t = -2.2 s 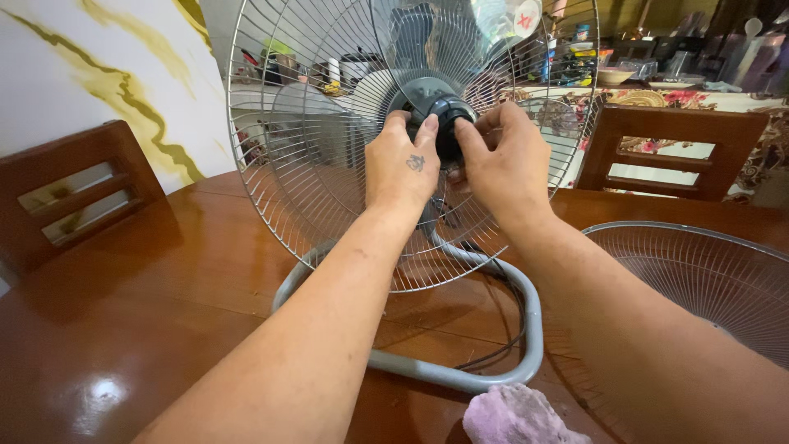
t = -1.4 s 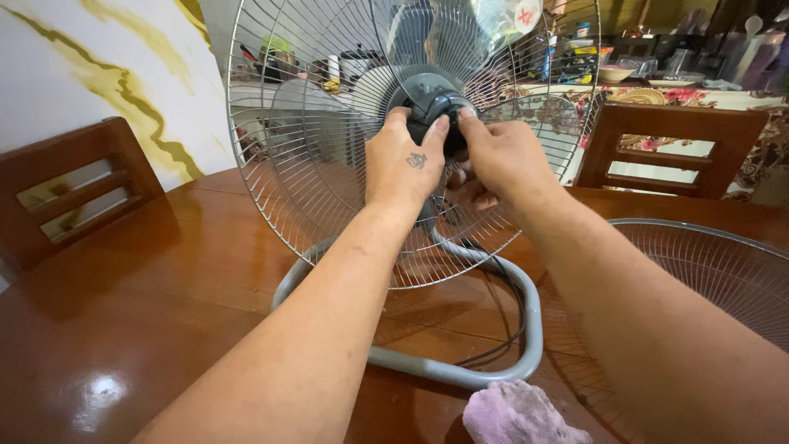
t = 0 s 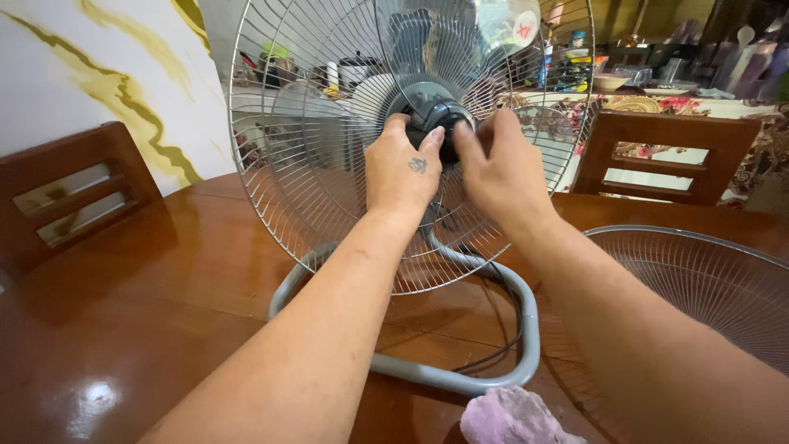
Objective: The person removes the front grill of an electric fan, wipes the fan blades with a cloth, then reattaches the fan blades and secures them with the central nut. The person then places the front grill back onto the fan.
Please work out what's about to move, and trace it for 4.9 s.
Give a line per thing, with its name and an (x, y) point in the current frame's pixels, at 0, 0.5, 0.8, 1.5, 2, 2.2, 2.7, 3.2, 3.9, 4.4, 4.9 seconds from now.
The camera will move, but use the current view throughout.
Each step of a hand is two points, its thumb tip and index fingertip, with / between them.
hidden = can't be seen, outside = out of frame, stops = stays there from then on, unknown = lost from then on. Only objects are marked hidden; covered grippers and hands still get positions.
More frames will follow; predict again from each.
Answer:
left hand: (441, 129)/(412, 122) (439, 126)/(408, 120) (446, 129)/(409, 120) (445, 130)/(410, 118) (431, 129)/(403, 120) (435, 130)/(407, 119) (431, 136)/(403, 119) (421, 135)/(403, 122) (443, 145)/(406, 126) (431, 141)/(405, 122) (434, 155)/(400, 122)
right hand: (454, 130)/(478, 135) (454, 133)/(467, 157) (471, 127)/(453, 165) (449, 140)/(475, 127) (443, 138)/(471, 144) (450, 124)/(461, 155) (453, 130)/(473, 132) (437, 148)/(467, 142) (469, 118)/(454, 167) (451, 128)/(461, 156) (440, 149)/(461, 130)

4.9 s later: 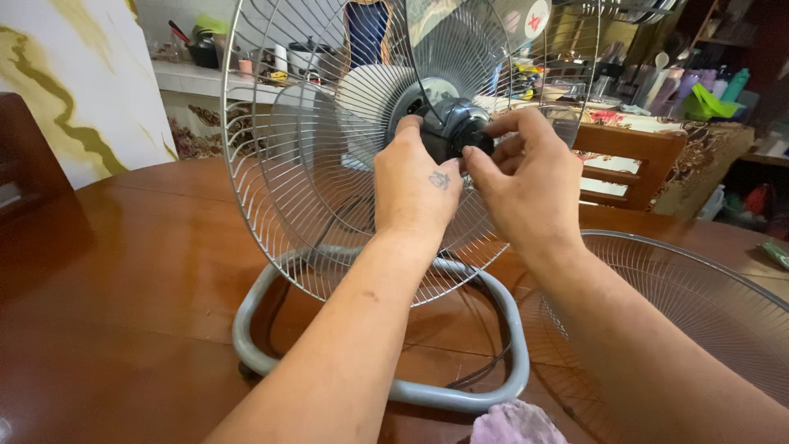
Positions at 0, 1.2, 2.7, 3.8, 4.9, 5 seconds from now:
left hand: (458, 161)/(417, 121) (459, 156)/(417, 124) (457, 165)/(427, 124) (464, 167)/(426, 122) (466, 163)/(429, 124) (464, 164)/(431, 130)
right hand: (467, 155)/(491, 135) (480, 121)/(491, 131) (468, 135)/(485, 166) (471, 148)/(490, 128) (464, 154)/(481, 130) (464, 152)/(480, 130)

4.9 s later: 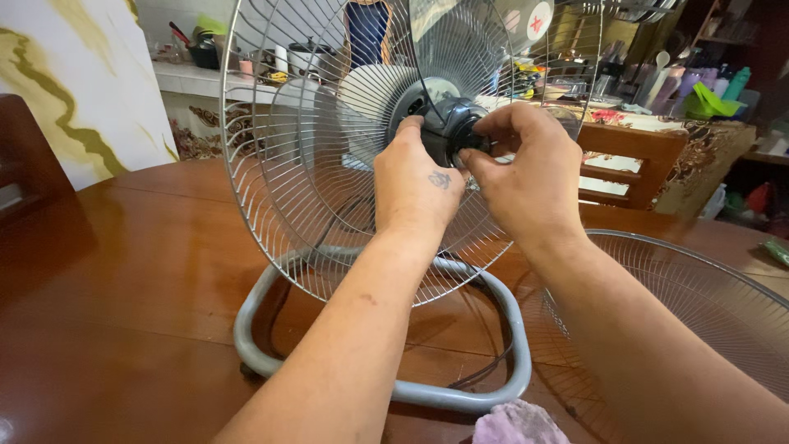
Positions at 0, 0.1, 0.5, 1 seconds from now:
right hand: (466, 152)/(483, 128) (467, 150)/(482, 128) (472, 141)/(494, 140) (475, 144)/(493, 129)

